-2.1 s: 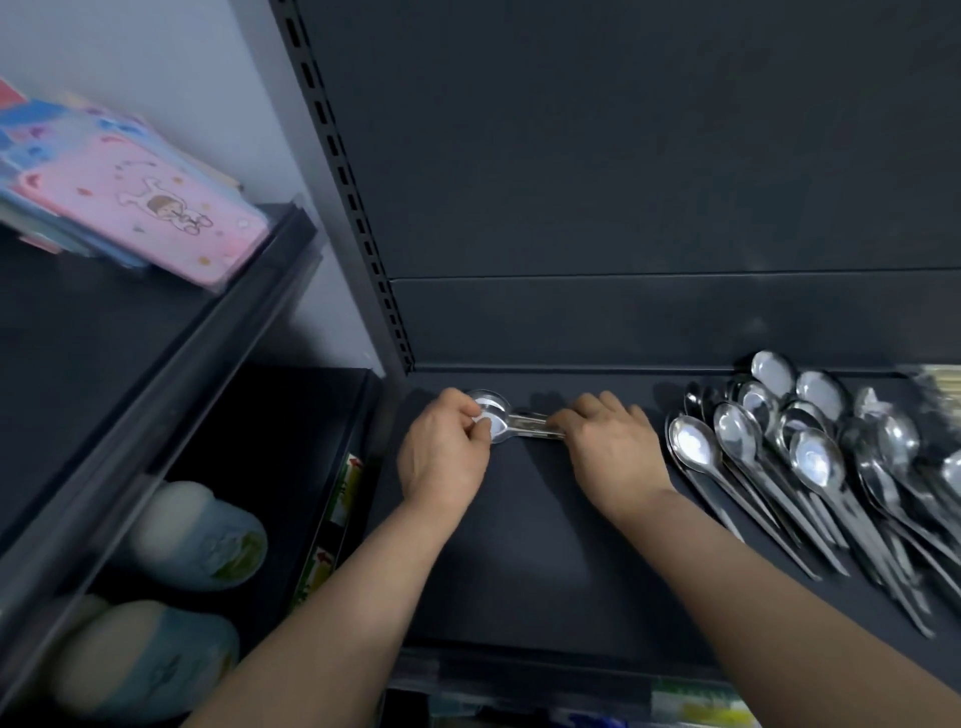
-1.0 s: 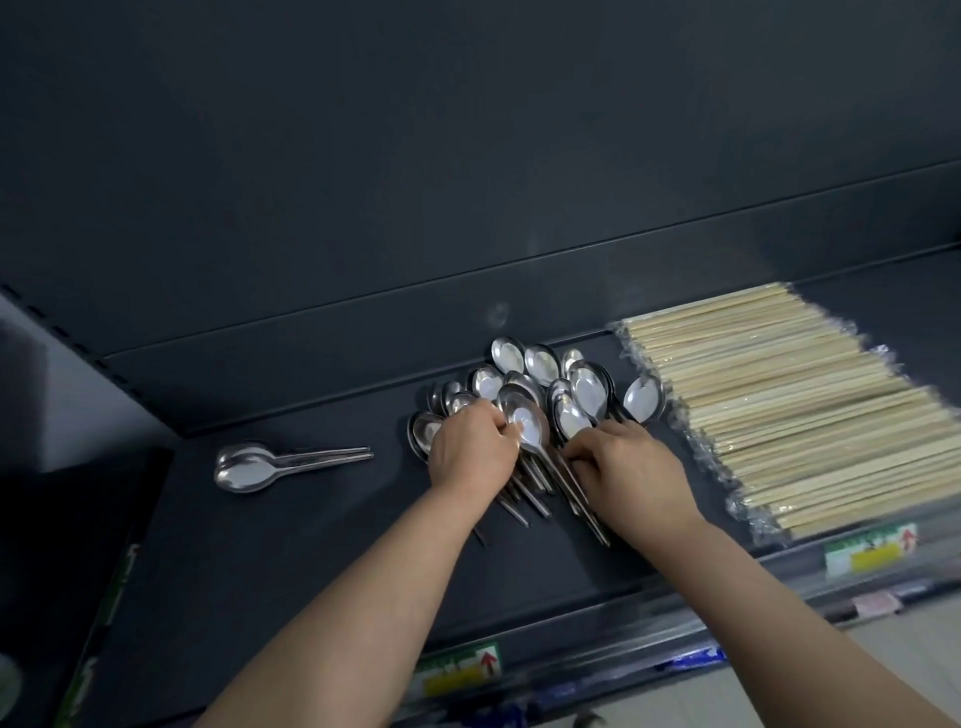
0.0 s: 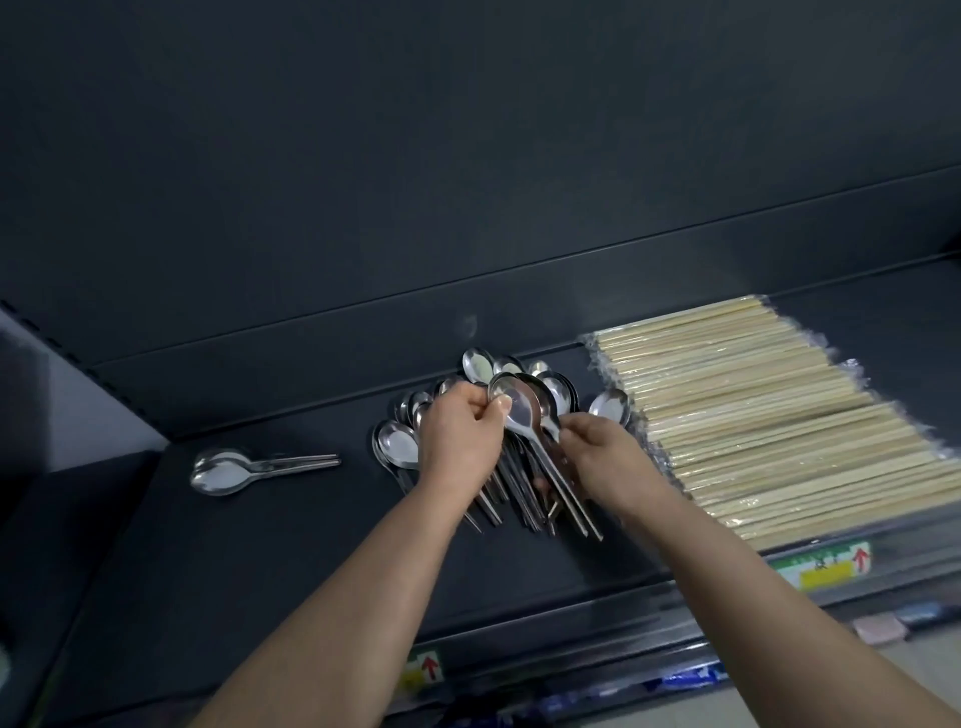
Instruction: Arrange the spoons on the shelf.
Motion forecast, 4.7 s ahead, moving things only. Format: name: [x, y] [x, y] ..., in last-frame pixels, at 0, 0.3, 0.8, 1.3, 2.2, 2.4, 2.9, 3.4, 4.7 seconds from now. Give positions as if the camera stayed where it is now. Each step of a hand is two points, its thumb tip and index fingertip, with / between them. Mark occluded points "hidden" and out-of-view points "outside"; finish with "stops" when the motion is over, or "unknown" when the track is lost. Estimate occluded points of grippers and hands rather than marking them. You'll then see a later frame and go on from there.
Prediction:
bunch of steel spoons: [547, 438] [501, 444] [470, 437] [398, 468] [267, 496] [261, 498] [238, 491] [221, 485] [241, 480]
left hand: [503, 392]/[498, 408] [455, 402]/[454, 426] [383, 432]/[369, 441] [363, 432]/[371, 441] [247, 453]/[250, 475] [235, 460]/[238, 487] [219, 495]/[216, 492] [202, 479]/[177, 472] [408, 385]/[402, 414]
right hand: [562, 428]/[543, 430] [509, 440]/[501, 440] [478, 445]/[472, 460] [417, 450]/[399, 467] [283, 507]/[306, 495] [280, 504]/[304, 492] [291, 483]/[288, 481] [314, 498]/[289, 482] [507, 479]/[480, 463]

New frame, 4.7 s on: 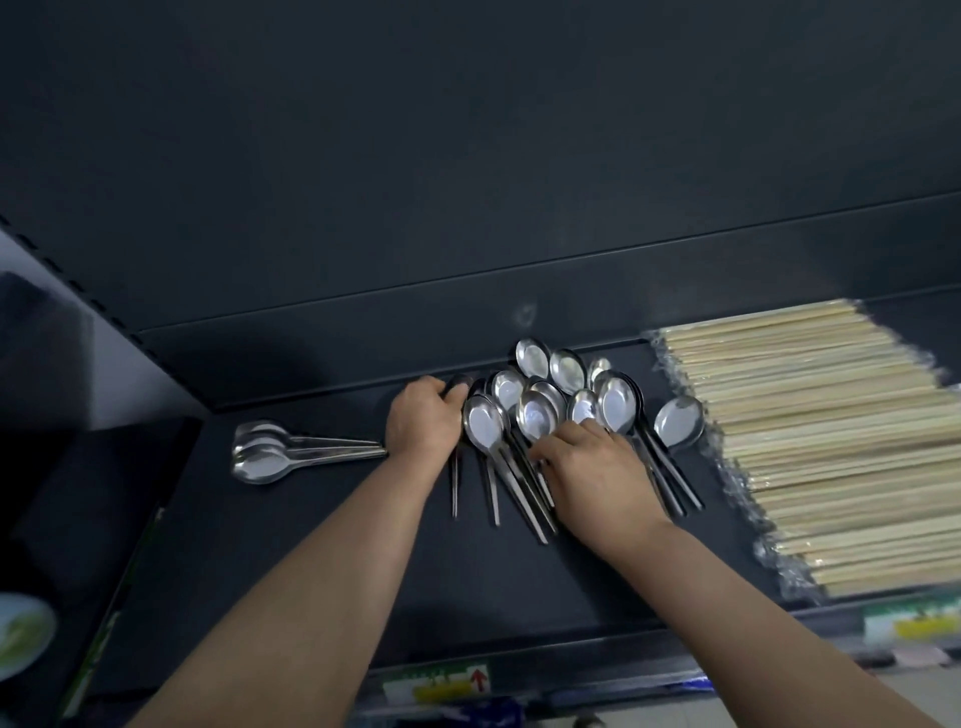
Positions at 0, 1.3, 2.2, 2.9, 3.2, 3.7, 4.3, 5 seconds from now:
bunch of steel spoons: hidden [564, 436] [407, 464] [306, 470] [329, 471] [302, 472] stops
left hand: [462, 375]/[453, 404] [475, 424]/[472, 437] [348, 459]/[357, 462] [245, 468]/[224, 465] [291, 459]/[291, 452] [489, 432]/[482, 416] [534, 398]/[525, 402] [570, 389]/[556, 397]
right hand: [565, 485]/[537, 465] [573, 437]/[561, 421] [454, 470]/[439, 465] [380, 492]/[357, 477] [400, 493]/[376, 478] [594, 484]/[577, 463] [641, 488]/[615, 472] [656, 403]/[646, 410]

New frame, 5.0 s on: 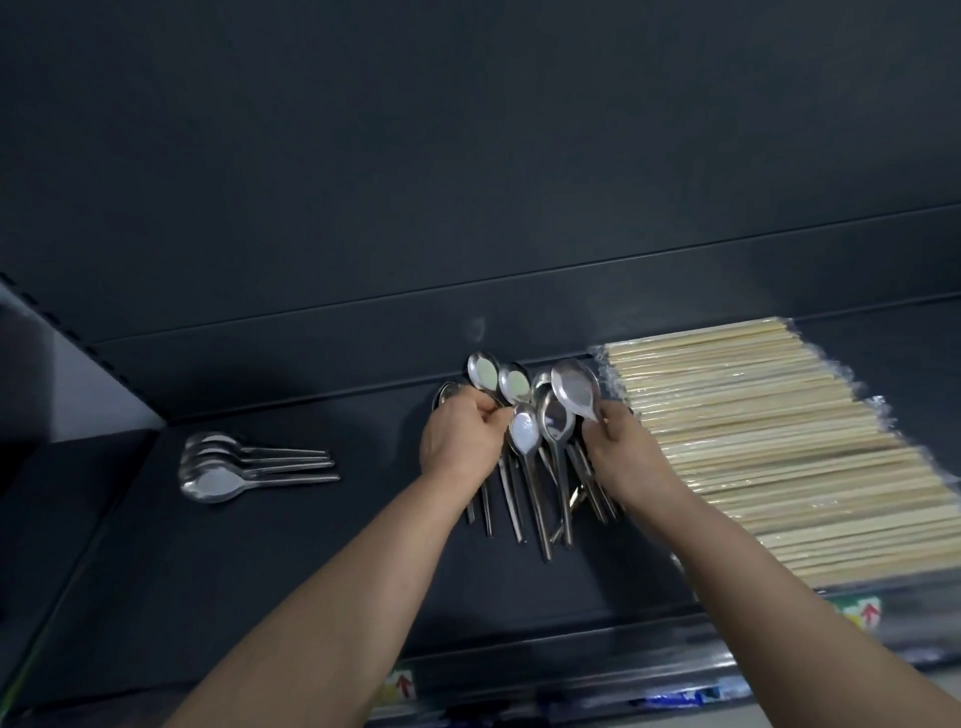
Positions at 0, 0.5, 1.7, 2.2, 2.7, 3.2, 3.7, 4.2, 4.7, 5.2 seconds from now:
bunch of steel spoons: [586, 408] [549, 420] [250, 494] stops
bunch of steel spoons: hidden hidden hidden hidden hidden [486, 431] [554, 416] [549, 409] [436, 447] [287, 497]
left hand: [509, 401]/[497, 409] [485, 392]/[483, 404] [198, 496]/[172, 494] [279, 469]/[276, 457] [447, 405]/[433, 402] [425, 401]/[433, 410] [480, 399]/[467, 390] [479, 389]/[479, 403] [400, 413]/[388, 415] [234, 487]/[230, 501]
right hand: [586, 415]/[580, 421] [549, 421]/[540, 429] [320, 513]/[297, 503] [379, 506]/[361, 487] [523, 476]/[505, 438] [472, 426]/[475, 423] [556, 423]/[551, 421] [549, 416]/[544, 406] [422, 454]/[422, 447] [289, 501]/[306, 492]

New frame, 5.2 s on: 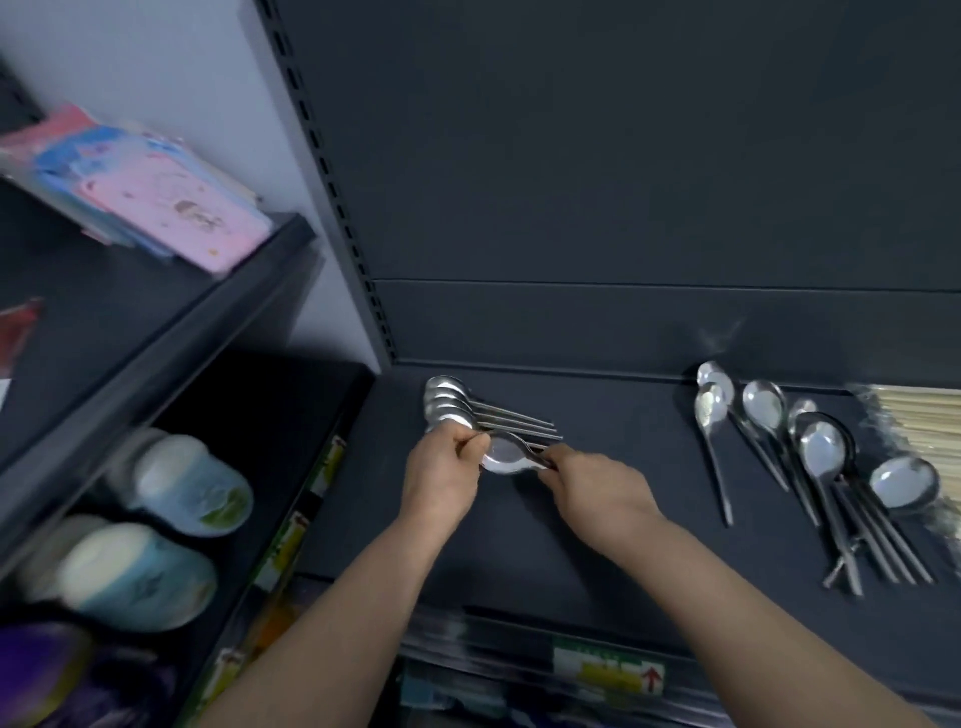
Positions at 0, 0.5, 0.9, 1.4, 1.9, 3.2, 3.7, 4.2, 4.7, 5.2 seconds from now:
bunch of steel spoons: [526, 458] [469, 456] [484, 460] [470, 458] stops
bunch of steel spoons: hidden hidden hidden hidden hidden [784, 442] [835, 433] [822, 436] outside outside
left hand: [483, 436]/[483, 448] [425, 441]/[418, 442] [457, 434]/[457, 429] [679, 462]/[682, 461] [820, 440]/[788, 416] [748, 412]/[751, 420] [728, 383]/[716, 403] [788, 409]/[792, 422] [881, 462]/[865, 450] [925, 427]/[917, 454]
right hand: [540, 463]/[543, 458] [503, 488]/[496, 471] [528, 493]/[514, 472] [768, 518]/[755, 496] [934, 551]/[914, 528] [791, 442]/[768, 435] [836, 432]/[817, 433] [830, 431]/[805, 431] outside outside

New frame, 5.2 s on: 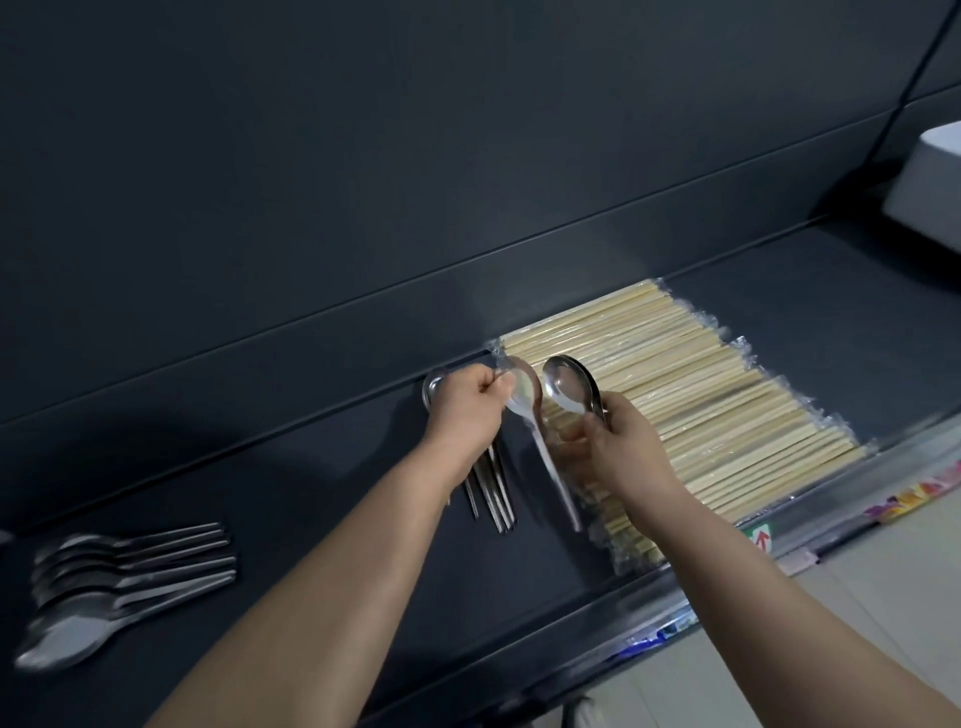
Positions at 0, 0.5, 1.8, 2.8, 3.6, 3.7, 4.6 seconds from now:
bunch of steel spoons: [589, 402] [486, 419] [147, 629] [117, 637] [117, 637] [117, 637] hidden
bunch of steel spoons: [490, 477] [490, 477] [490, 477] [474, 428] [478, 417] [468, 426] [130, 638]
left hand: [508, 374]/[508, 400] [454, 398]/[451, 401] [108, 597]/[95, 590] [430, 448]/[404, 421] [445, 392]/[442, 414] [436, 401]/[429, 413] [67, 659]/[45, 688]
right hand: [587, 411]/[575, 404] [487, 425]/[471, 426] [260, 616]/[219, 616] [490, 436]/[496, 400] [494, 414]/[484, 398] [464, 413]/[454, 410] [139, 648]/[154, 627]

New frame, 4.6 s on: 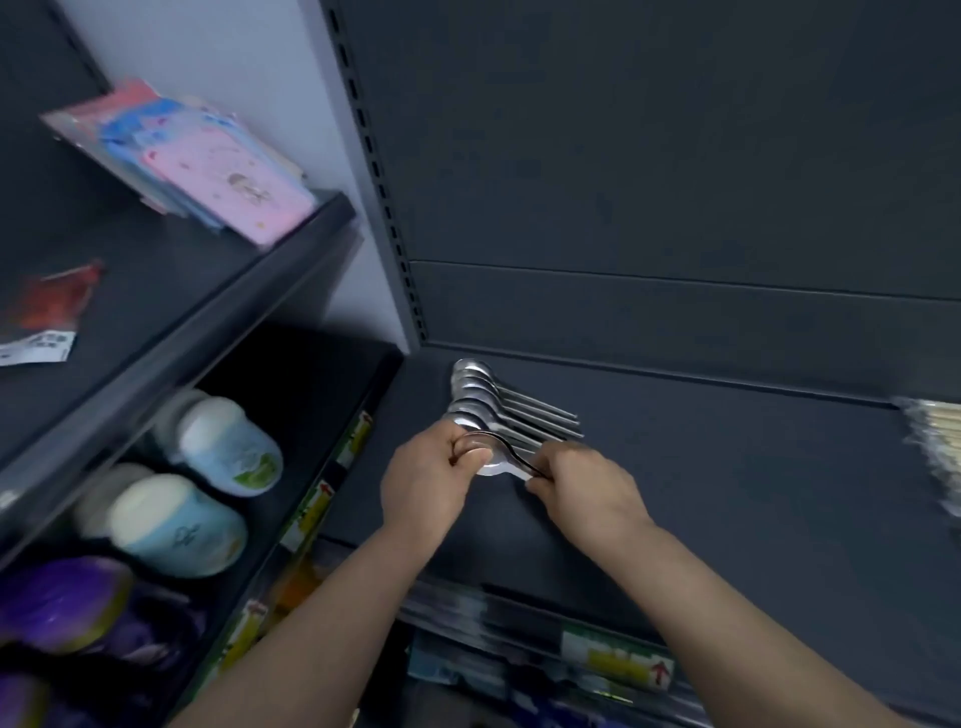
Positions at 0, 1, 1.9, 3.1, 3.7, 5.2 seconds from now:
bunch of steel spoons: [506, 404] [488, 411] [617, 456] [631, 475] [628, 472] [621, 513]
left hand: [484, 446]/[469, 456] [489, 465]/[461, 351] [596, 463]/[582, 419] [614, 494]/[589, 409] [611, 487]/[567, 408] [571, 520]/[595, 442]
right hand: [530, 471]/[535, 463] [482, 454]/[512, 375] [618, 459]/[632, 402] [631, 494]/[646, 430] [626, 488]/[649, 432] [621, 526]/[638, 463]

